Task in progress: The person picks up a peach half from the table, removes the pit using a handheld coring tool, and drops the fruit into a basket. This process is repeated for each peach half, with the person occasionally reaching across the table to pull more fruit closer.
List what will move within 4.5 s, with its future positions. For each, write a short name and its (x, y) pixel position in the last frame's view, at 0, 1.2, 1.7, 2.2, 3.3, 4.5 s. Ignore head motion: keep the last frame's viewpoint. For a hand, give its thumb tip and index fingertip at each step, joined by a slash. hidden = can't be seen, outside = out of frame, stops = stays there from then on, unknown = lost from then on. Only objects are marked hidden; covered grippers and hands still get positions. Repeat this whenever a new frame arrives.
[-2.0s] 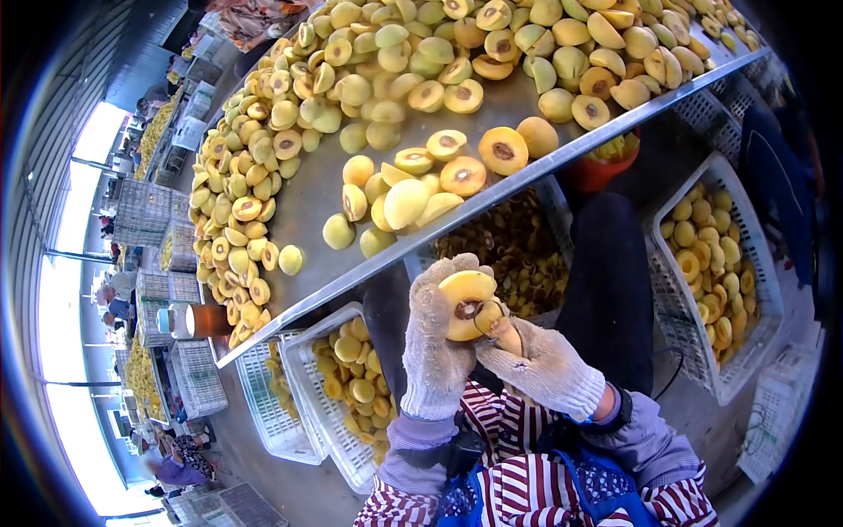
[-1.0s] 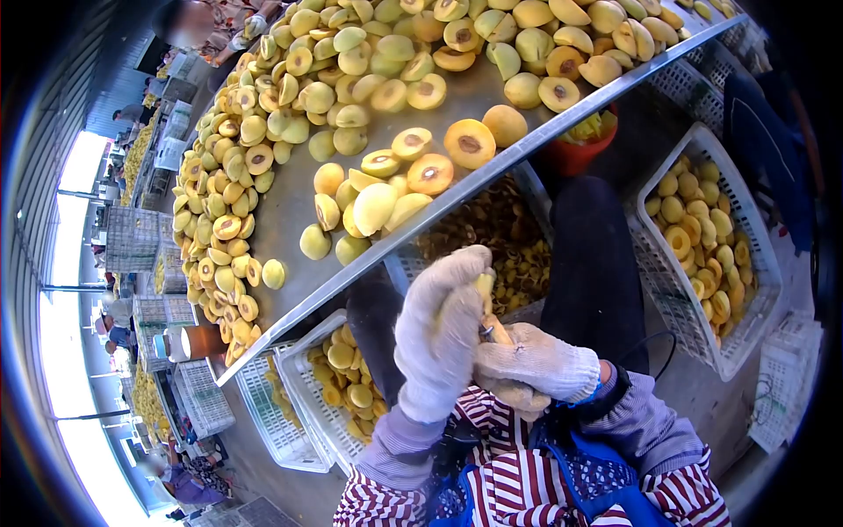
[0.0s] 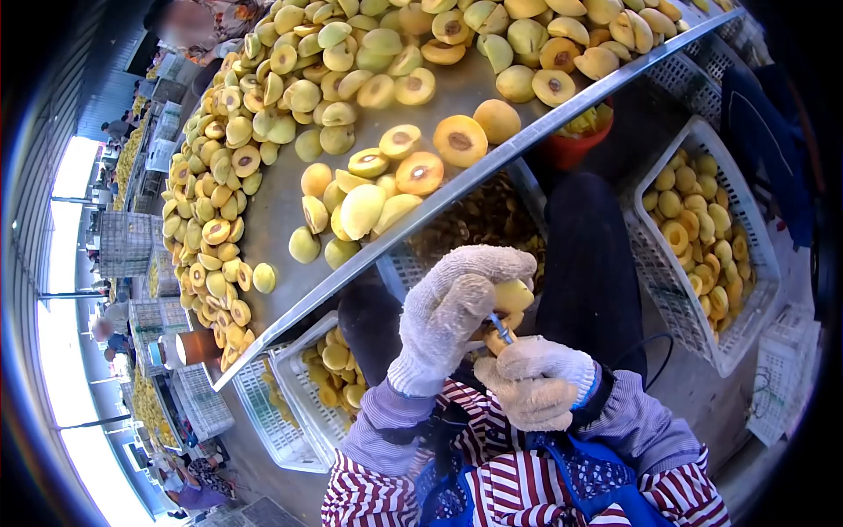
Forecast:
wooden-handled coring tool: (504, 337) (460, 321) (464, 314) (457, 333) (466, 336) (488, 322)
yellow-green peach half: (304, 245) (296, 234) (414, 305) (415, 313) (442, 302) (452, 290)
left hand: (492, 285)/(518, 274) (309, 231)/(287, 223) (391, 306)/(418, 254) (367, 312)/(399, 260) (414, 309)/(427, 260) (485, 278)/(479, 253)
right hand: (500, 350)/(517, 381) (445, 352)/(449, 358) (436, 341)/(440, 334) (433, 360)/(443, 341) (440, 366)/(448, 377) (491, 336)/(512, 363)

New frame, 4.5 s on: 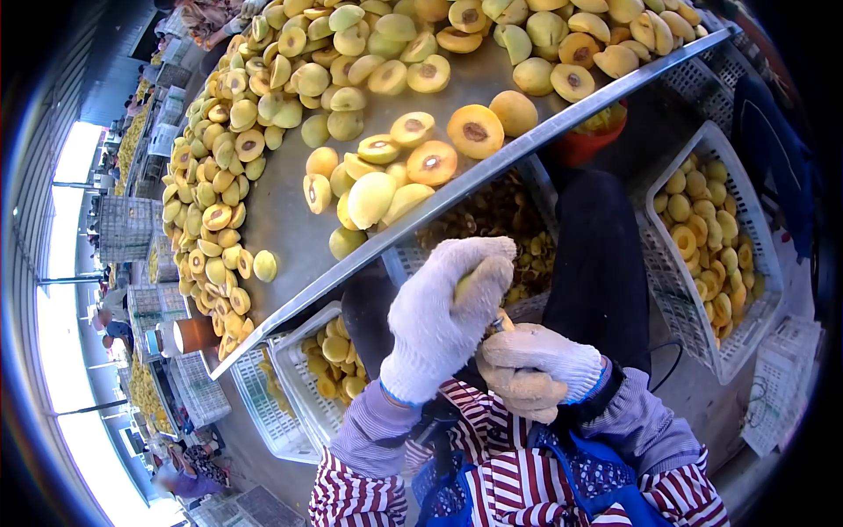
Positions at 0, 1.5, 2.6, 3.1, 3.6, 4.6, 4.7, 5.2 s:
wooden-handled coring tool: (503, 323) (502, 339) (503, 365) (482, 359) (486, 346) (474, 300) (473, 296) (494, 298)
yellow-green peach half: (468, 287) (496, 296) (509, 339) (481, 332) (308, 356) hidden hidden hidden
left hand: (504, 276)/(498, 250) (496, 313)/(491, 269) (503, 342)/(518, 308) (426, 312)/(480, 271) (275, 354)/(287, 327) (425, 411)/(402, 382) (408, 351)/(385, 328) (398, 301)/(402, 274)
right hand: (506, 336)/(526, 366) (482, 347)/(483, 390) (505, 375)/(504, 398) (493, 367)/(491, 411) (472, 373)/(488, 395) (458, 337)/(471, 336) (464, 321)/(474, 327) (478, 317)/(483, 314)

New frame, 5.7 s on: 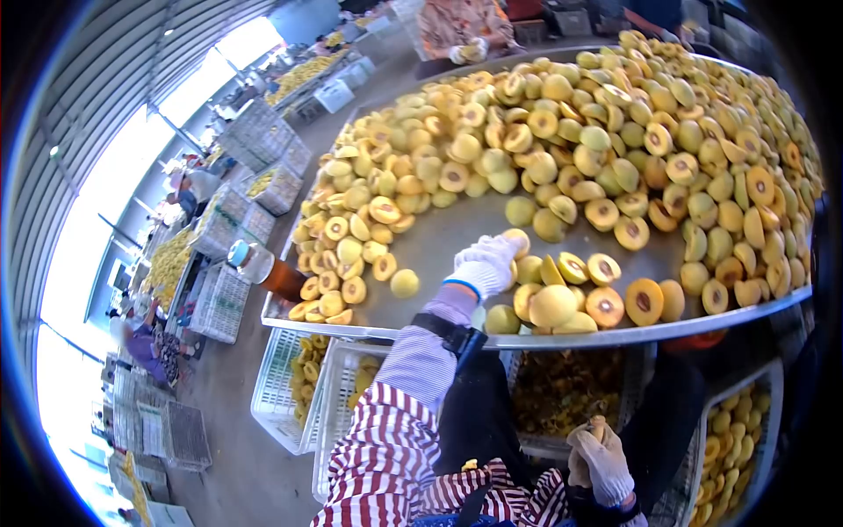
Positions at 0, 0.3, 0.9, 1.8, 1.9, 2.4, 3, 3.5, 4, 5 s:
wooden-handled coring tool: (597, 427) (592, 424) (570, 441) (568, 453) (570, 452) (585, 461) (597, 475) (592, 434) (591, 438) (601, 461)
yellow peach half: (506, 261) (496, 285) (522, 375) (557, 426) (561, 429) (592, 433) (619, 459) hidden hidden hidden
large pale yellow peach half: (552, 306) (552, 306) (552, 306) (552, 306) (552, 306) (552, 306) (552, 306) (552, 306) (573, 351) (604, 428)
left hand: (513, 268)/(523, 247) (502, 292)/(492, 266) (522, 385)/(527, 348) (543, 407)/(569, 388) (550, 413)/(572, 390) (591, 451)/(598, 405) (630, 457)/(642, 434) (500, 355)/(493, 319) (585, 360)/(583, 318) (632, 432)/(634, 402)
right hand: (580, 432)/(579, 436) (576, 433)/(573, 440) (557, 454)/(548, 447) (545, 467)/(558, 458) (547, 466)/(560, 457) (560, 474)/(552, 472) (588, 495)/(575, 509) (571, 453)/(574, 471) (571, 449)/(562, 442) (582, 479)/(575, 488)

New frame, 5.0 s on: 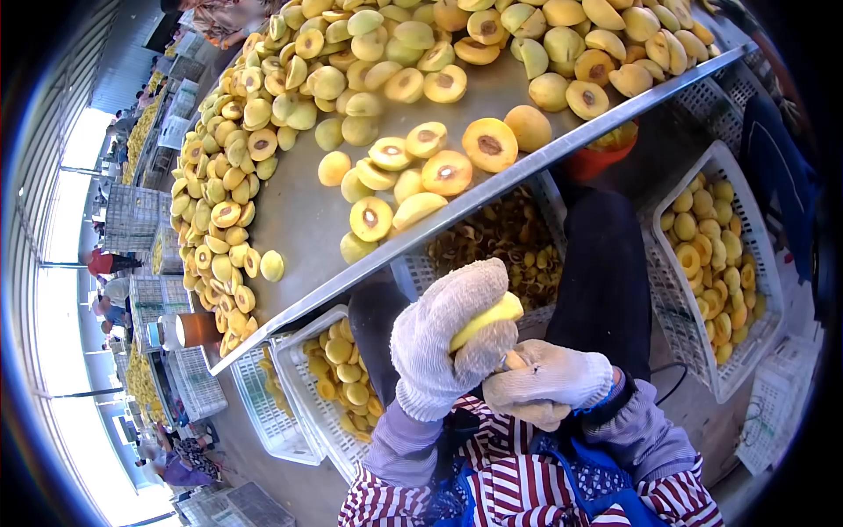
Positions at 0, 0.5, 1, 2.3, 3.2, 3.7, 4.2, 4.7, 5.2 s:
wooden-handled coring tool: (511, 360) (492, 343) (485, 335) (498, 341) (508, 363) (514, 357) (491, 337) (486, 335) (497, 339)
yellow peach half: (370, 219) (370, 219) (372, 246) (450, 303) (507, 323) (397, 316) hidden hidden hidden
greenish peach half: (357, 248) (357, 248) (357, 248) (357, 248) (357, 248) (357, 248) (349, 231) (422, 285) (471, 316)
left hand: (512, 320)/(494, 279) (319, 312)/(301, 299) (373, 237)/(361, 210) (444, 308)/(446, 265) (499, 330)/(505, 288) (345, 290)/(389, 262) (346, 223)/(340, 211) (369, 246)/(435, 241) (435, 275)/(492, 266)
right hand: (491, 394)/(498, 402) (481, 375)/(496, 389) (462, 360)/(461, 350) (473, 364)/(474, 342) (496, 396)/(499, 412) (512, 400)/(527, 414) (471, 365)/(473, 363) (463, 358)/(468, 344) (477, 359)/(482, 343)

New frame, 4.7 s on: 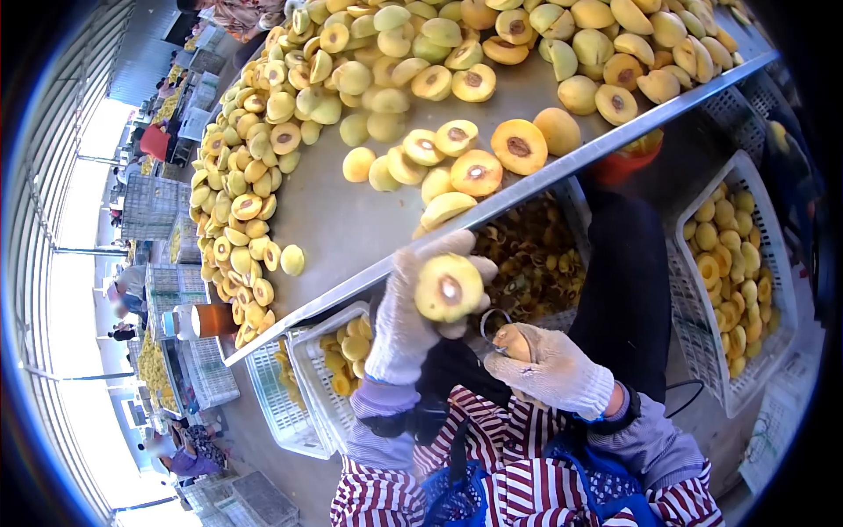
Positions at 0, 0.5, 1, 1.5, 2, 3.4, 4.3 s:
wooden-handled coring tool: (510, 340) (521, 345) (535, 337) (544, 359) (545, 368) (528, 327) (540, 339)
greenish peach half: (448, 287) (498, 320) (515, 296) (533, 307) (554, 319) hidden hidden
yellow peach half: (448, 208) (448, 208) (448, 208) (448, 208) (448, 208) (482, 283) (537, 296)
left hand: (397, 246)/(463, 243) (466, 280)/(520, 271) (517, 292)/(512, 258) (565, 321)/(560, 283) (556, 333)/(549, 277) (480, 275)/(458, 236) (524, 287)/(521, 261)
right hand: (487, 362)/(491, 348) (501, 365)/(505, 348) (510, 358)/(521, 372) (537, 368)/(541, 395) (539, 387)/(522, 406) (511, 347)/(523, 333) (513, 360)/(514, 360)

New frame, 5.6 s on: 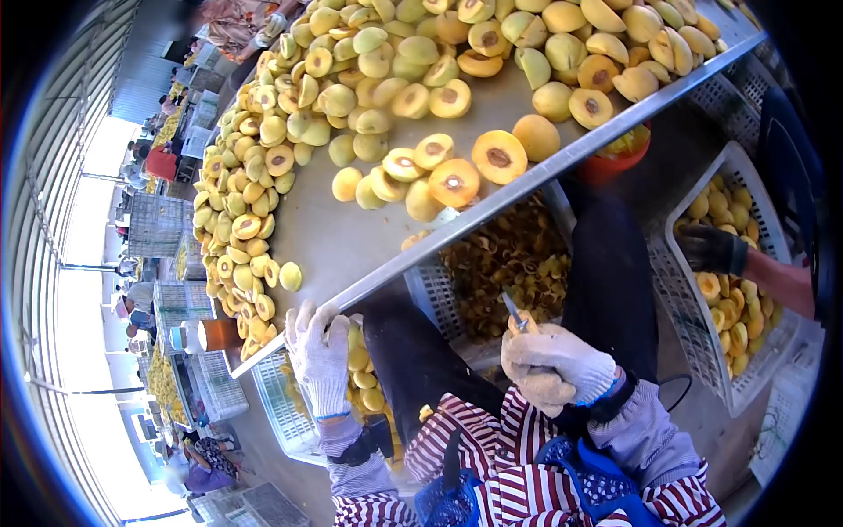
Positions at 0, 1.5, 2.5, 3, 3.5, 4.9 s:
wooden-handled coring tool: (520, 319) (504, 331) (517, 332) (519, 327) (516, 335) (502, 370)
yellow-green peach half: (403, 163) (484, 303) (516, 299) (509, 299) (472, 305) hidden
left hand: (343, 318)/(332, 302) (451, 290)/(478, 262) (506, 280)/(514, 267) (498, 294)/(499, 255) (469, 300)/(471, 268) (472, 285)/(524, 282)
right hand: (510, 351)/(525, 375) (481, 351)/(484, 344) (495, 358)/(506, 373) (501, 352)/(506, 367) (495, 348)/(489, 341) (486, 387)/(498, 401)

